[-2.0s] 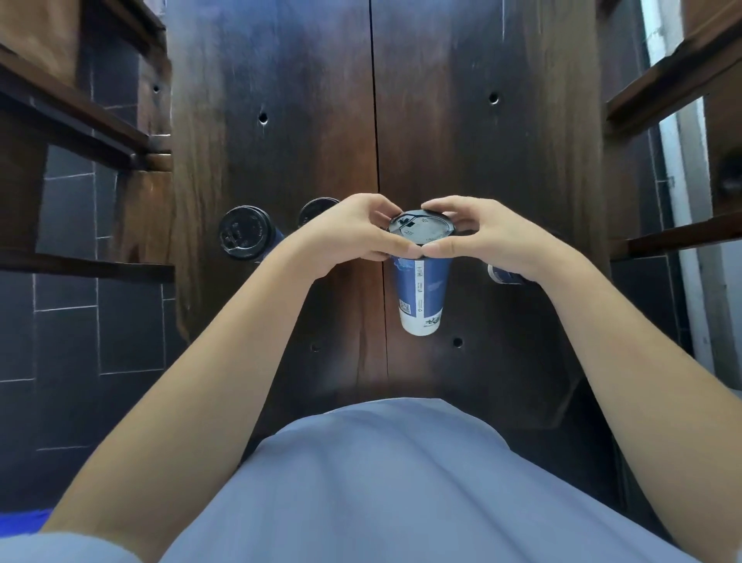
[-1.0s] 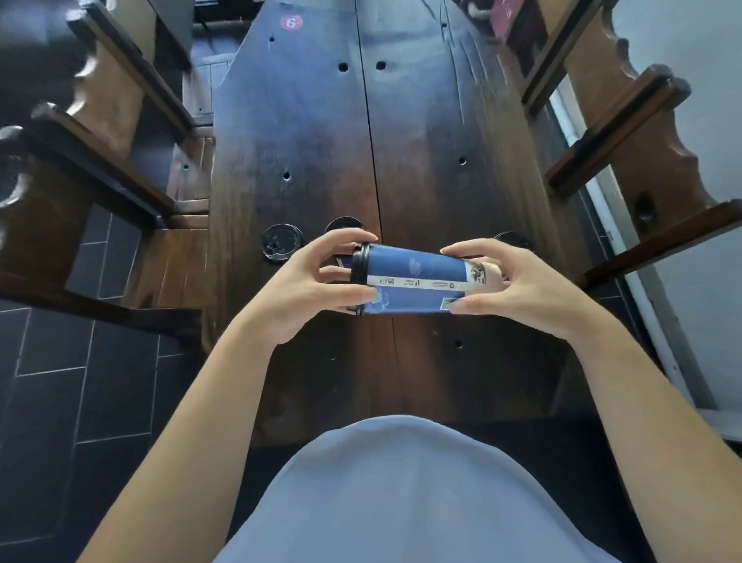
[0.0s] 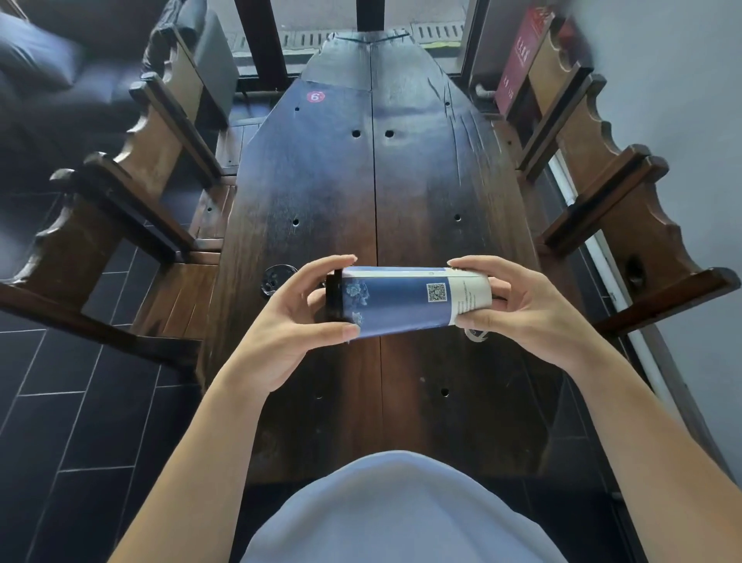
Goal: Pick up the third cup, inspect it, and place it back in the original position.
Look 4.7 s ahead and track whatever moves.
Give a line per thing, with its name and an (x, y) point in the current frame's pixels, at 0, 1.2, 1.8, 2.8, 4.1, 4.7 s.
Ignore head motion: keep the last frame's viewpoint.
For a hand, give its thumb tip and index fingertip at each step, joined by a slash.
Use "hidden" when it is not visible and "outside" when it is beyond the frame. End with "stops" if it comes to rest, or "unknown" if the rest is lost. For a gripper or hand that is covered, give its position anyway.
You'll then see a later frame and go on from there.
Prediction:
blue paper cup with black lid: (407, 301) (412, 278) (407, 274) (410, 275) (410, 284) (409, 287)
left hand: (354, 329)/(354, 265) (360, 307)/(362, 241) (355, 280)/(348, 233) (358, 303)/(351, 235) (358, 299)/(355, 248) (358, 304)/(351, 248)
right hand: (467, 324)/(455, 265) (473, 305)/(467, 249) (469, 306)/(464, 247) (473, 306)/(468, 243) (467, 314)/(462, 254) (468, 311)/(463, 258)

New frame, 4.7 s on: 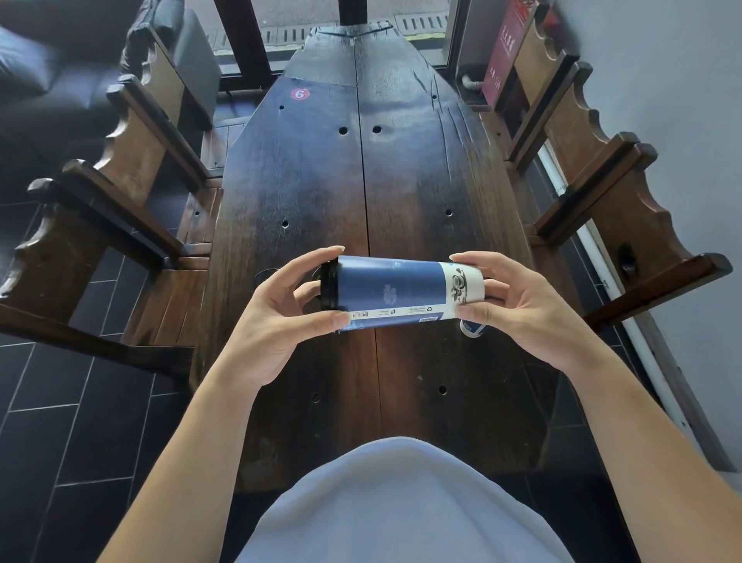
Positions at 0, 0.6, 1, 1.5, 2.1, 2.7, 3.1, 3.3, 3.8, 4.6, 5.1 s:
blue paper cup with black lid: (401, 291) (404, 286) (397, 290) (403, 289) (408, 303) (412, 299) (414, 292) (419, 287) (412, 285) (396, 276) (398, 273)
left hand: (348, 313)/(340, 253) (347, 315)/(338, 246) (333, 279)/(335, 233) (368, 247)/(369, 229) (398, 273)/(393, 242) (411, 294)/(397, 247) (414, 310)/(406, 252) (420, 305)/(408, 254) (412, 305)/(403, 268) (396, 293)/(387, 263) (398, 292)/(387, 262)
right hand: (463, 313)/(455, 259) (463, 297)/(453, 263) (458, 311)/(441, 280) (414, 358)/(416, 300) (396, 375)/(403, 315) (433, 268)/(424, 230) (430, 298)/(426, 251) (433, 297)/(429, 253) (425, 300)/(419, 266) (408, 291)/(402, 262) (408, 287)/(405, 257)

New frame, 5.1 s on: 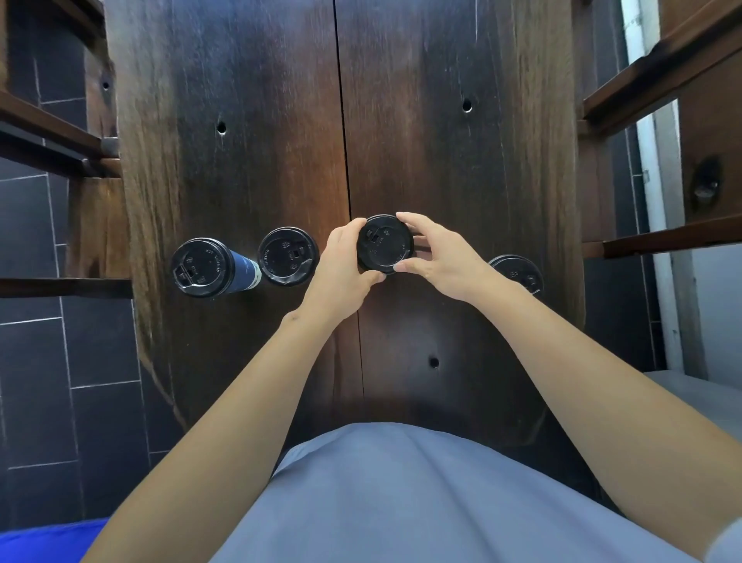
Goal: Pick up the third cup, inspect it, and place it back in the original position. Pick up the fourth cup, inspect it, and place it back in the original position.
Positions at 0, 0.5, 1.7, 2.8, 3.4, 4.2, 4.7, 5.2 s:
blue paper cup with black lid: (515, 275) (508, 284) (463, 231) (454, 245) (451, 243) (477, 238) (495, 299) (473, 349)
left hand: (383, 276)/(368, 224) (458, 302)/(461, 256) (468, 258)/(448, 209) (463, 260)/(444, 213) (466, 264)/(444, 218) (482, 259)/(472, 209) (510, 329)/(569, 238) (461, 401)/(494, 321)
right hand: (398, 268)/(396, 217) (506, 323)/(523, 251) (481, 219)/(473, 202) (474, 181)/(466, 214) (464, 186)/(461, 219) (484, 272)/(496, 208) (513, 324)/(501, 255) (523, 407)/(515, 301)

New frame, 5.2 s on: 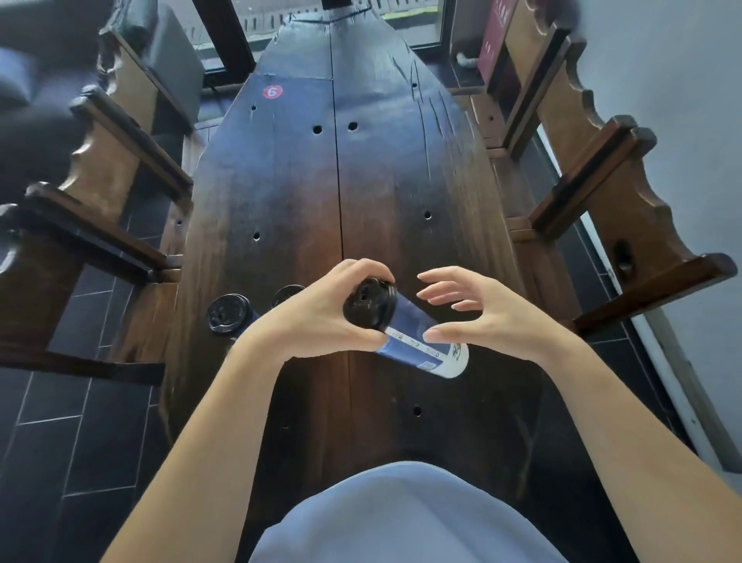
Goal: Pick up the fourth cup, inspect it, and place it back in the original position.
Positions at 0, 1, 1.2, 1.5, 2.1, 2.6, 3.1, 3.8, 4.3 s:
blue paper cup with black lid: (407, 329) (277, 343) (267, 338) (263, 327) (287, 315) (301, 305) stops
left hand: (384, 335)/(396, 279) (213, 390)/(206, 312) (202, 383)/(200, 300) (189, 376)/(188, 297) (220, 369)/(215, 283) (232, 356)/(230, 276) (238, 362)/(235, 280) (237, 363)/(233, 285) (232, 356)/(224, 264)
right hand: (420, 332)/(417, 278) (358, 372)/(347, 295) (345, 366)/(333, 287) (342, 363)/(337, 276) (359, 345)/(355, 266) (371, 335)/(366, 257) (372, 339)/(366, 262) (371, 344)/(366, 263) (369, 333)/(369, 252)

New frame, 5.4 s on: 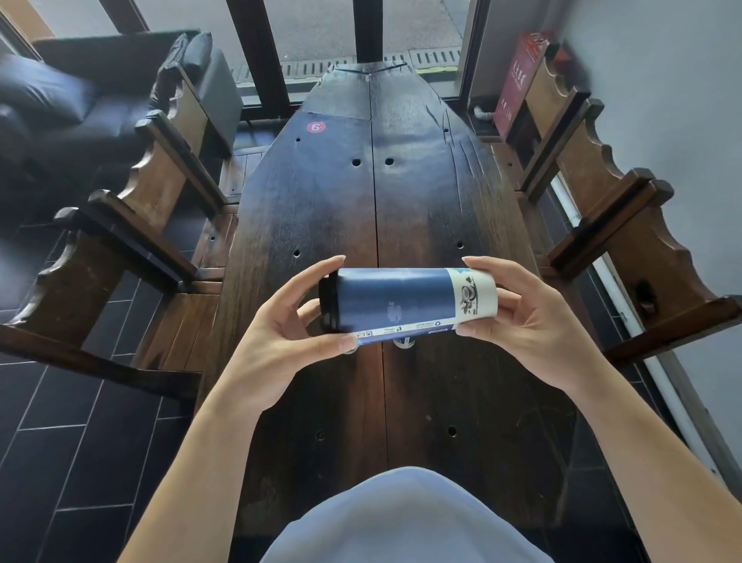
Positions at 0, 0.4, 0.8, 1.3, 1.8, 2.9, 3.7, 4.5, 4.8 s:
blue paper cup with black lid: (407, 302) (410, 298) (408, 293) (434, 297) (479, 303) (473, 305) (468, 310) stops
left hand: (350, 340)/(343, 265) (352, 323)/(338, 250) (367, 287)/(351, 222) (422, 266)/(411, 219) (483, 290)/(459, 245) (474, 321)/(460, 284) (474, 328)/(454, 289) (338, 380)/(328, 342) (258, 388)/(254, 352)
right hand: (467, 335)/(465, 264) (470, 326)/(467, 273) (435, 370)/(436, 290) (407, 385)/(427, 301) (534, 265)/(518, 222) (484, 316)/(486, 285) (473, 322)/(483, 288) (401, 374)/(410, 345) (328, 381)/(340, 351)

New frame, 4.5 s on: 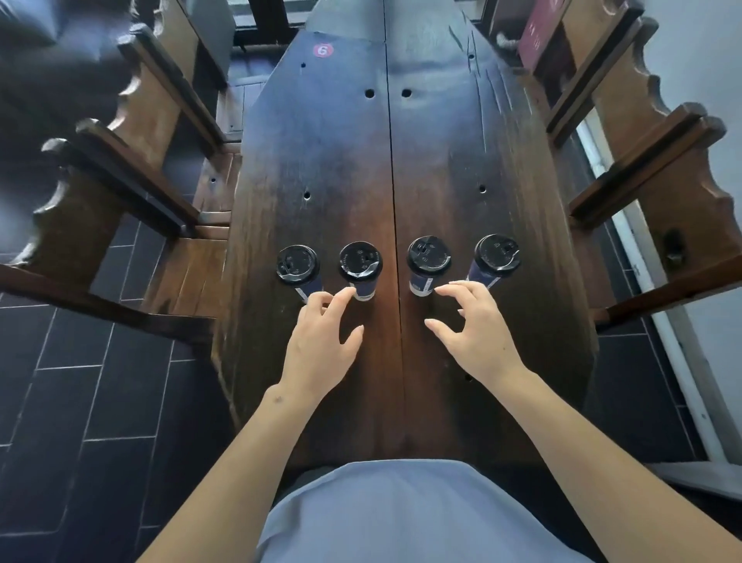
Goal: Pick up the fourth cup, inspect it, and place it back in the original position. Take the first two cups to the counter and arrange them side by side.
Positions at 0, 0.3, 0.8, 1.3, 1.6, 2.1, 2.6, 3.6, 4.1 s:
blue paper cup with black lid: (301, 272) (301, 272) (301, 272) (302, 258) (303, 252) (305, 246) (289, 248) outside outside
blue paper cup with black lid: (362, 269) (362, 269) (362, 269) (358, 255) (357, 246) (356, 239) (334, 245) outside outside
left hand: (361, 326)/(349, 288) (277, 333)/(271, 297) (274, 302)/(264, 261) (300, 282)/(295, 248) (305, 268)/(292, 236) (310, 249)/(292, 221) (291, 242)/(273, 206) outside outside
right hand: (426, 321)/(436, 292) (350, 328)/(362, 297) (342, 294)/(349, 257) (354, 275)/(358, 244) (350, 262)/(355, 227) (342, 243)/(365, 210) (326, 243)/(345, 200) outside outside

